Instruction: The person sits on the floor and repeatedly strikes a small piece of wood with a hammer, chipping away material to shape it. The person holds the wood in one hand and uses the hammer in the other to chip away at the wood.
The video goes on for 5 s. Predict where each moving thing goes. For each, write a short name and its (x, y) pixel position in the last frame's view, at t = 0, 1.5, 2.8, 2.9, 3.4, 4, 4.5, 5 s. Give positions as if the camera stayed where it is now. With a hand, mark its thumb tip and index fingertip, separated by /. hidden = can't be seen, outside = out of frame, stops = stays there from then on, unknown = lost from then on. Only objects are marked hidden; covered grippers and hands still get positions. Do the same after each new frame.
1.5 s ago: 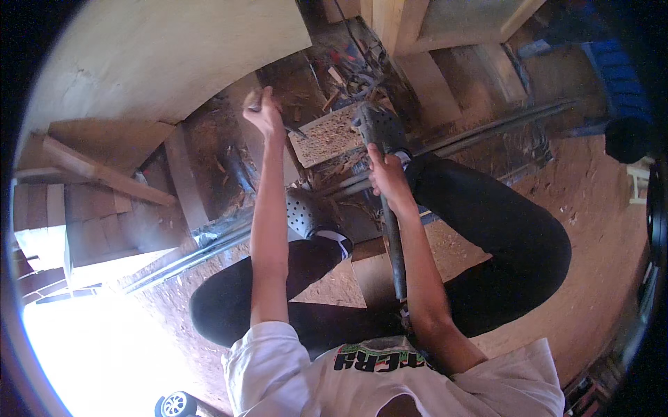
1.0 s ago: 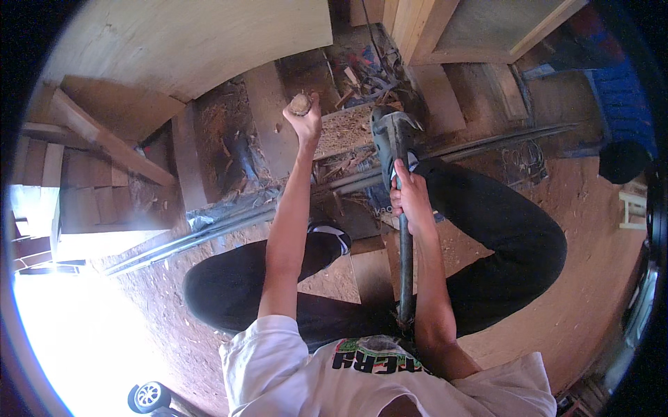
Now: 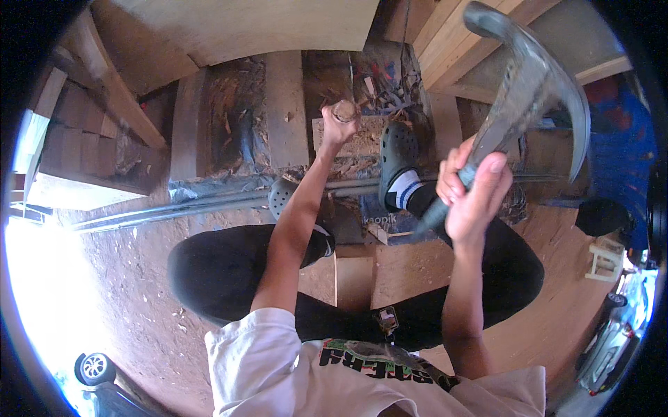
steel claw hammer: (501, 125) (398, 201) (390, 145) (397, 153) (398, 190) (391, 199) (406, 189) (385, 153)
wooden-handled chisel: (342, 115) (320, 110) (335, 119) (335, 118) (334, 100) (305, 107) (326, 113) (342, 117)
left hand: (359, 112)/(354, 115) (337, 97)/(331, 102) (352, 117)/(348, 120) (353, 116)/(347, 121) (349, 77)/(345, 79) (311, 82)/(306, 99) (344, 102)/(334, 115) (359, 116)/(360, 109)
right hand: (495, 159)/(458, 170) (391, 192)/(394, 209) (369, 141)/(384, 157) (380, 149)/(389, 164) (386, 187)/(391, 201) (378, 194)/(379, 200) (393, 183)/(392, 192) (370, 150)/(382, 164)

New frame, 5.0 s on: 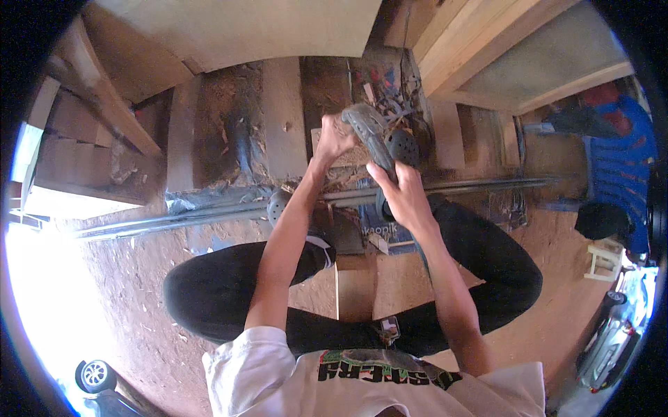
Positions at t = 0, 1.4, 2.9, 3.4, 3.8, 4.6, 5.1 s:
steel claw hammer: (388, 167) (383, 165) (446, 191) (400, 186) (415, 210) (419, 210) (389, 210)
wooden-handled chisel: (342, 127) (335, 128) (318, 137) (304, 134) (263, 135) (355, 154) (353, 148)
left hand: (359, 126)/(361, 118) (353, 127)/(345, 131) (333, 129)/(322, 128) (320, 122)/(313, 132) (248, 117)/(249, 131) (364, 160)/(363, 144) (363, 156)/(361, 139)
right hand: (373, 164)/(384, 177) (368, 164)/(376, 172) (422, 212)/(420, 221) (392, 182)/(396, 207) (413, 200)/(412, 220) (402, 205)/(400, 221) (381, 200)/(386, 219)

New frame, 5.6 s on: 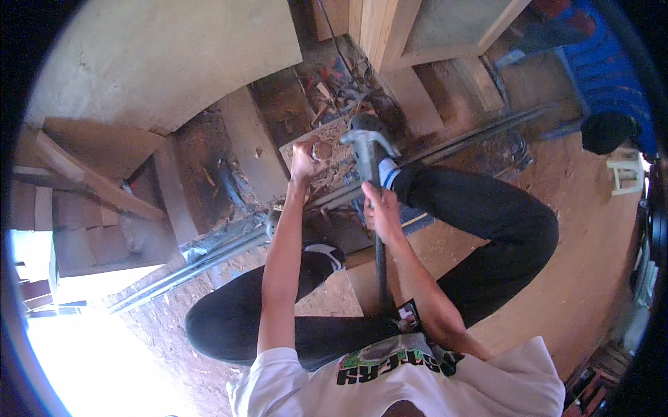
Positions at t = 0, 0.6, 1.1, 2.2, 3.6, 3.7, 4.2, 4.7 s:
steel claw hammer: (374, 193) (365, 194) (375, 190) (379, 204) (376, 194) (383, 195) (389, 193) (399, 194)
wooden-handled chisel: (317, 152) (313, 147) (312, 149) (326, 141) (335, 149) (335, 149) (333, 148) (232, 170)
left hand: (329, 156)/(322, 147) (326, 153)/(323, 145) (324, 153)/(321, 145) (336, 142)/(329, 137) (343, 150)/(337, 140) (343, 151)/(337, 141) (341, 151)/(336, 141) (215, 158)/(219, 162)
right hand: (366, 183)/(371, 205) (354, 184)/(358, 201) (369, 182)/(363, 201) (380, 188)/(375, 209) (379, 180)/(380, 199) (375, 183)/(381, 203) (391, 181)/(386, 201) (402, 179)/(395, 199)

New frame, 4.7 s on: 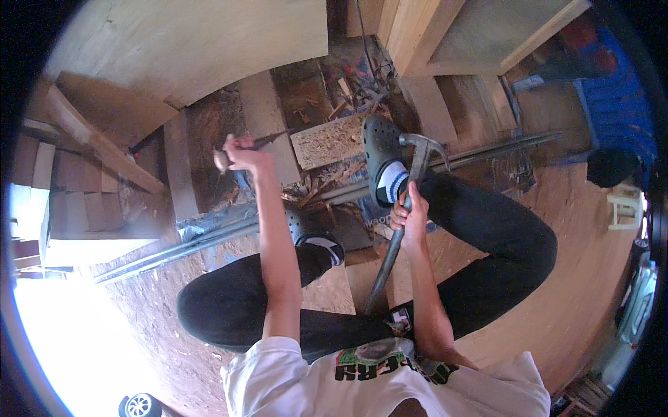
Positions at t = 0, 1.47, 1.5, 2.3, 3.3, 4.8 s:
steel claw hammer: (409, 198) (385, 217) (385, 217) (387, 216) (390, 186) (384, 200)
wooden-handled chisel: (244, 151) (284, 160) (284, 159) (287, 152) (304, 143) (292, 141)
left hand: (229, 137)/(232, 142) (290, 143)/(291, 152) (290, 142)/(291, 151) (295, 136)/(295, 144) (317, 127)/(311, 131) (301, 126)/(296, 135)
right hand: (415, 183)/(405, 202) (385, 193)/(383, 213) (385, 192)/(382, 213) (382, 191)/(383, 211) (388, 178)/(389, 197) (371, 195)/(379, 195)

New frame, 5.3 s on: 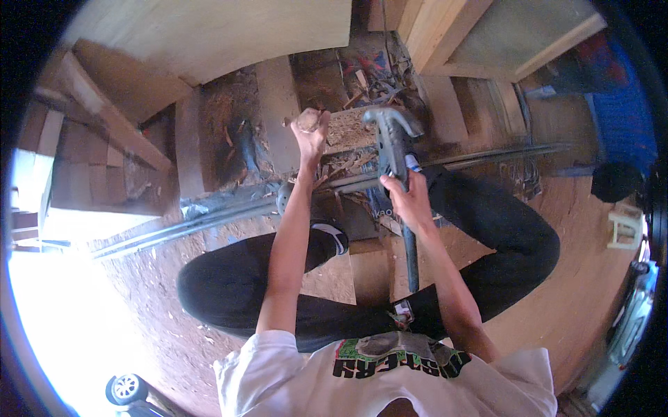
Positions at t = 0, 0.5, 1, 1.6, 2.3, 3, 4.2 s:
steel claw hammer: (401, 179) (409, 150) (408, 175) (406, 183) (405, 183) (399, 125) (395, 200)
wooden-handled chisel: (310, 123) (327, 129) (318, 121) (272, 112) (315, 100) (327, 100) (297, 95)
left hand: (326, 114)/(321, 122) (345, 124)/(340, 129) (334, 109)/(328, 119) (268, 90)/(270, 101) (333, 85)/(327, 96) (348, 95)/(338, 100) (316, 76)/(308, 92)
right hand: (383, 179)/(387, 175) (373, 166)/(380, 164) (396, 169)/(402, 183) (395, 174)/(400, 186) (394, 175)/(402, 188) (377, 135)/(380, 141) (386, 190)/(385, 195)

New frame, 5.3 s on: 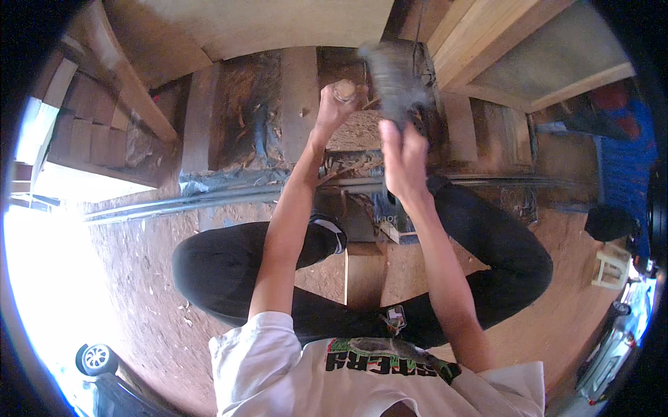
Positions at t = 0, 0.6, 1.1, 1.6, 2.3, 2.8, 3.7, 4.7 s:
steel claw hammer: (397, 120) (414, 193) (410, 199) (407, 197) (442, 144) (413, 183) (399, 197) (449, 168)
wooden-handled chisel: (342, 95) (302, 70) (340, 91) (343, 91) (357, 101) (312, 92) (335, 94) (356, 99)
left hand: (364, 91)/(355, 96) (301, 39)/(304, 55) (360, 83)/(350, 93) (361, 84)/(353, 93) (369, 102)/(367, 96) (315, 79)/(317, 82) (350, 84)/(343, 92) (371, 102)/(367, 99)
right hand: (382, 124)/(385, 132) (419, 178)/(407, 197) (411, 180)/(404, 198) (406, 181)/(401, 198) (439, 145)/(415, 162) (422, 171)/(403, 191) (404, 177)/(394, 199) (444, 180)/(422, 179)

